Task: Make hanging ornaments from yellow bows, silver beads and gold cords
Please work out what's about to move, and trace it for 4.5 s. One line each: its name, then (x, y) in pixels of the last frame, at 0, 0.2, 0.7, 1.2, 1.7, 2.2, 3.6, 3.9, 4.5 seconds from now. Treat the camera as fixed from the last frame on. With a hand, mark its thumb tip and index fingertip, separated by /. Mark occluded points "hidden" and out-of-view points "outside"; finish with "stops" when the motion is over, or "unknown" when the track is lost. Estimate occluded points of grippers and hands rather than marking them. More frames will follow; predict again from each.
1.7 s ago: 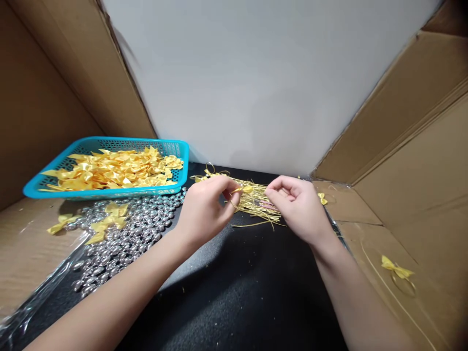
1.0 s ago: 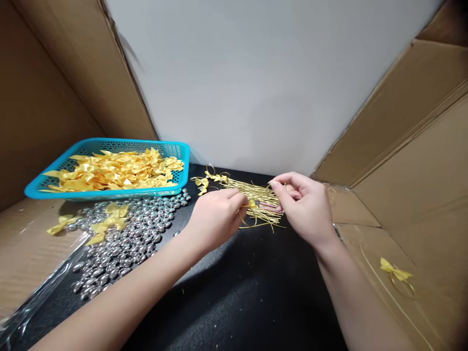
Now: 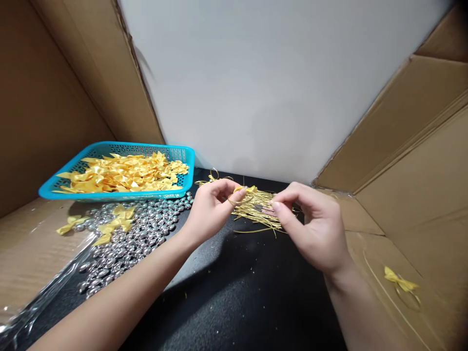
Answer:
yellow bow ornament with gold cord and silver bead: (246, 191) (250, 197) (257, 207) (267, 226) (265, 225) (262, 226) (242, 196) (249, 198) (247, 193)
left hand: (248, 193)/(244, 197) (254, 198)/(251, 206) (262, 209)/(256, 213) (268, 225)/(264, 231) (266, 224)/(261, 230) (261, 224)/(254, 230) (240, 198)/(239, 204) (246, 198)/(244, 205) (249, 194)/(247, 199)
right hand: (275, 205)/(275, 215) (285, 198)/(285, 207) (303, 186)/(297, 178) (268, 216)/(259, 217) (266, 220)/(266, 217) (262, 220)/(265, 227) (272, 205)/(274, 220) (262, 218)/(269, 231) (294, 189)/(284, 196)

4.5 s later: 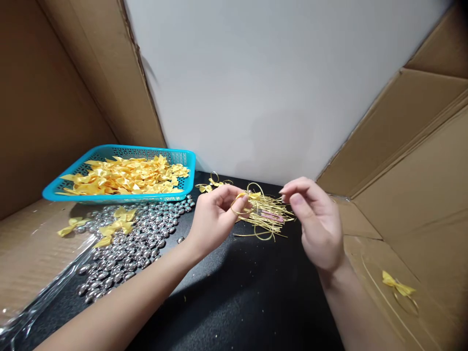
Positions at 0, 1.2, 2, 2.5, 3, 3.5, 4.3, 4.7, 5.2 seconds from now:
yellow bow ornament with gold cord and silver bead: (247, 196) (240, 185) (254, 202) (242, 188) (242, 188) (257, 207) stops
left hand: (249, 197)/(247, 202) (232, 192)/(235, 194) (252, 209)/(250, 209) (236, 194)/(237, 198) (241, 191)/(238, 197) (259, 213)/(254, 219) (262, 209)/(260, 218) (264, 212)/(256, 216) (266, 213)/(254, 215)
right hand: (292, 193)/(283, 200) (243, 230)/(234, 218) (257, 208)/(255, 196) (244, 224)/(243, 234) (253, 217)/(247, 224) (261, 201)/(259, 204) (260, 203)/(263, 212) (259, 204)/(260, 213) (261, 199)/(259, 204)

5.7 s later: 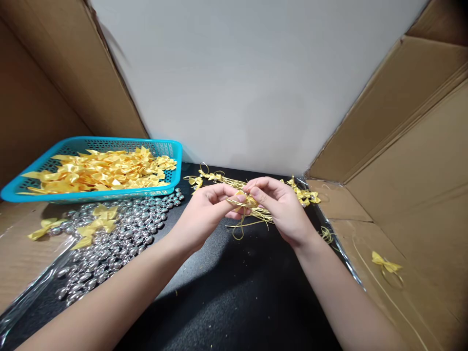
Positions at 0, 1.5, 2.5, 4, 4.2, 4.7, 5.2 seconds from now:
left hand: (250, 199)/(245, 204) (251, 198)/(244, 201) (251, 199)/(246, 200) (246, 203)/(237, 202) (245, 203)/(237, 202) (252, 208)/(241, 206) (245, 200)/(244, 202)
right hand: (249, 187)/(248, 192) (249, 194)/(251, 199) (253, 195)/(250, 199) (246, 196)/(247, 195) (250, 194)/(250, 194) (256, 186)/(259, 186) (255, 186)/(261, 185)

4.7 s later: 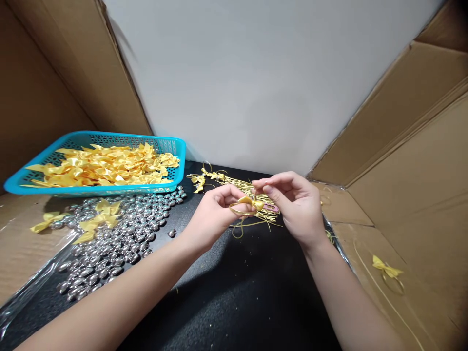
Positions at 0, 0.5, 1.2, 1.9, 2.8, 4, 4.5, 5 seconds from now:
yellow bow ornament with gold cord and silver bead: (252, 203) (252, 200) (253, 201) (250, 190) (251, 195) (254, 199) (251, 199) (251, 193)
left hand: (257, 209)/(246, 206) (250, 200)/(249, 202) (253, 199)/(251, 205) (242, 196)/(246, 196) (244, 201)/(248, 201) (256, 199)/(248, 204) (258, 206)/(249, 203) (250, 194)/(243, 197)
right hand: (262, 187)/(266, 186) (262, 186)/(267, 186) (261, 187)/(264, 185) (255, 199)/(258, 201) (258, 196)/(258, 201) (257, 194)/(260, 197) (255, 196)/(258, 198) (260, 186)/(257, 187)

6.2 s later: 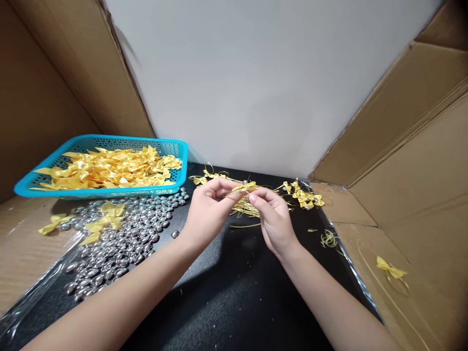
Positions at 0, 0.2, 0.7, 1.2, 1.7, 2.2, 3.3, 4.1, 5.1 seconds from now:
yellow bow ornament with gold cord and silver bead: (246, 187) (243, 184) (238, 181) (224, 172) (249, 198) (254, 202) (253, 201) (250, 195) (247, 198)
left hand: (248, 190)/(241, 192) (242, 187)/(236, 189) (238, 182)/(230, 185) (227, 177)/(220, 179) (253, 204)/(246, 201) (252, 201)/(249, 208) (256, 211)/(249, 207) (249, 194)/(249, 199) (240, 203)/(235, 208)
right hand: (250, 196)/(250, 199) (252, 197)/(253, 202) (271, 191)/(272, 201) (250, 199)/(248, 199) (254, 195)/(254, 194) (258, 193)/(260, 195) (257, 194)/(260, 197) (256, 192)/(258, 196) (250, 197)/(252, 200)

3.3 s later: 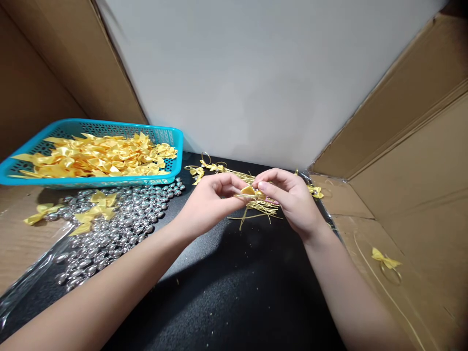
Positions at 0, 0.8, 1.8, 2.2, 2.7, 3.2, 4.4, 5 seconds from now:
yellow bow ornament with gold cord and silver bead: (252, 192) (248, 186) (245, 189) (245, 190) (244, 193) (242, 196) (243, 196) (246, 197)
left hand: (255, 202)/(247, 198) (247, 185)/(247, 190) (237, 194)/(233, 200) (238, 191)/(233, 196) (235, 196)/(236, 203) (234, 200)/(231, 203) (244, 198)/(241, 199) (244, 192)/(240, 194)
right hand: (256, 185)/(259, 188) (255, 182)/(256, 187) (249, 188)/(250, 191) (248, 189)/(249, 193) (246, 191)/(247, 194) (245, 192)/(246, 196) (248, 190)/(248, 194) (260, 176)/(256, 176)

